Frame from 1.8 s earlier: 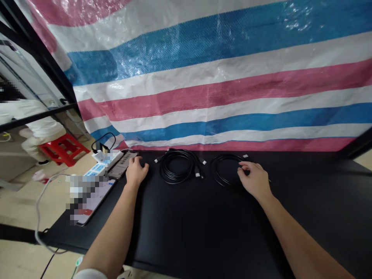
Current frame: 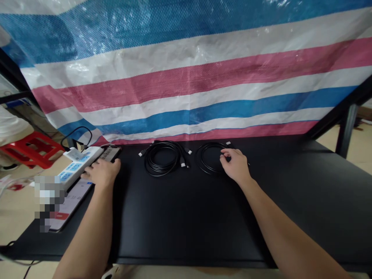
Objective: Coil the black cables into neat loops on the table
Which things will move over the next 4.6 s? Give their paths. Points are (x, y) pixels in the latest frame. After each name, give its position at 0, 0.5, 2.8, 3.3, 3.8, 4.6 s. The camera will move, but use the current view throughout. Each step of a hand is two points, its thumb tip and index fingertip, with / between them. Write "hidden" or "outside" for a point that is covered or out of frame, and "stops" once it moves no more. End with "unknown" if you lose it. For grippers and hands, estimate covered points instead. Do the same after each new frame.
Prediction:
left hand: (117, 158)/(103, 160) (125, 159)/(116, 156) (121, 159)/(109, 158) unknown

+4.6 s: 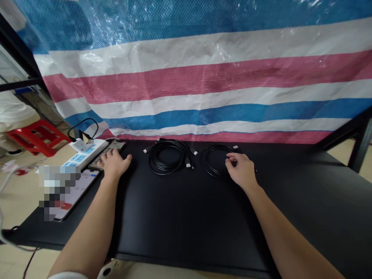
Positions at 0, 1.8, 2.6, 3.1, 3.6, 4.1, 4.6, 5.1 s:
left hand: (129, 154)/(118, 150) (130, 157)/(122, 151) (129, 152)/(123, 145) (117, 152)/(106, 149) (123, 152)/(117, 150) (126, 155)/(113, 153) (125, 156)/(111, 152) (131, 154)/(117, 145)

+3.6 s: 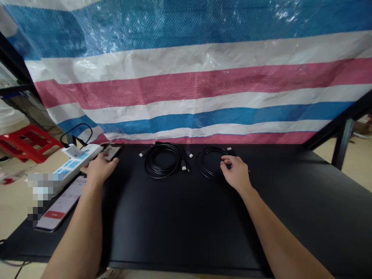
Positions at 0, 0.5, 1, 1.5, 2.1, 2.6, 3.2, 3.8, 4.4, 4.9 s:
left hand: (118, 157)/(112, 154) (121, 160)/(108, 158) (120, 160)/(107, 157) (126, 159)/(113, 150) (163, 155)/(161, 150) (174, 170)/(176, 164) stops
right hand: (222, 161)/(218, 159) (220, 162)/(217, 160) (220, 161)/(217, 160) (221, 161)/(218, 160) (210, 163)/(211, 161) (203, 170)/(201, 169) (202, 169)/(202, 169) (202, 170)/(205, 171) stops

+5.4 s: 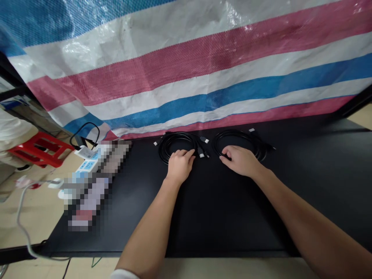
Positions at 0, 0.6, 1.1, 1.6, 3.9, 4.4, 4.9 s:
single black cable: (237, 146) (237, 146) (237, 146) (237, 146) (212, 131) (218, 136) (209, 138)
left hand: (193, 156)/(194, 150) (173, 148)/(168, 143) (130, 152)/(113, 153) (131, 150)/(121, 152) (127, 150)/(130, 152) (148, 141)/(150, 146) (154, 145)/(156, 152)
right hand: (221, 156)/(221, 156) (222, 157)/(221, 156) (223, 156)/(222, 155) (230, 149)/(230, 151) unknown

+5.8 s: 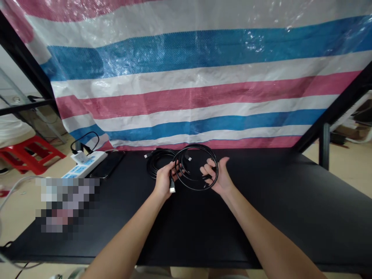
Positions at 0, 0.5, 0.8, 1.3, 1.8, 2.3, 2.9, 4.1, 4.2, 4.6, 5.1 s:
single black cable: (195, 167) (181, 162) (163, 156) (164, 162) (171, 164) (205, 162) (210, 160) (210, 154) (209, 154) (203, 155) (182, 156)
bundle of coiled black cables: (164, 164) (164, 164) (164, 164) (164, 164) (170, 166) (204, 165) (209, 162) stops
left hand: (175, 160)/(176, 164) (165, 156)/(160, 156) (149, 155)/(147, 152) (157, 166)/(151, 157) (149, 164)/(152, 163) (147, 165)/(149, 164) (147, 163)/(146, 162) (155, 166)/(154, 164) (159, 165)/(158, 163) (187, 170)/(185, 171) (140, 151)/(143, 167)
right hand: (225, 154)/(214, 166) (191, 159)/(193, 167) (174, 150)/(176, 155) (168, 156)/(167, 153) (162, 182)/(169, 173) (199, 178)/(206, 176) (231, 156)/(231, 158) (225, 157)/(226, 158) unknown

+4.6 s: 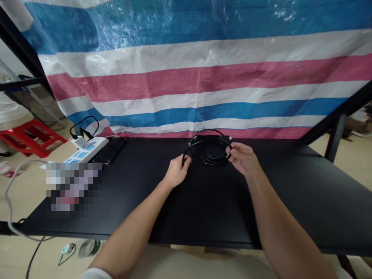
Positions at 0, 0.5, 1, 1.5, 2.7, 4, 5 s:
single black cable: (208, 144) (186, 144) (184, 144) (183, 145) (191, 143) (195, 140) (189, 153)
left hand: (190, 158)/(188, 159) (142, 138)/(146, 154) (144, 144)/(148, 149) (149, 146)/(151, 149) (128, 151)/(127, 152) (151, 138)/(152, 159) (168, 149)/(168, 155)
right hand: (228, 149)/(230, 147) (235, 149)/(234, 148) (233, 150)/(234, 142) (227, 149)/(227, 145) (254, 141)/(259, 141) (202, 149)/(217, 144) (197, 149)/(203, 154)

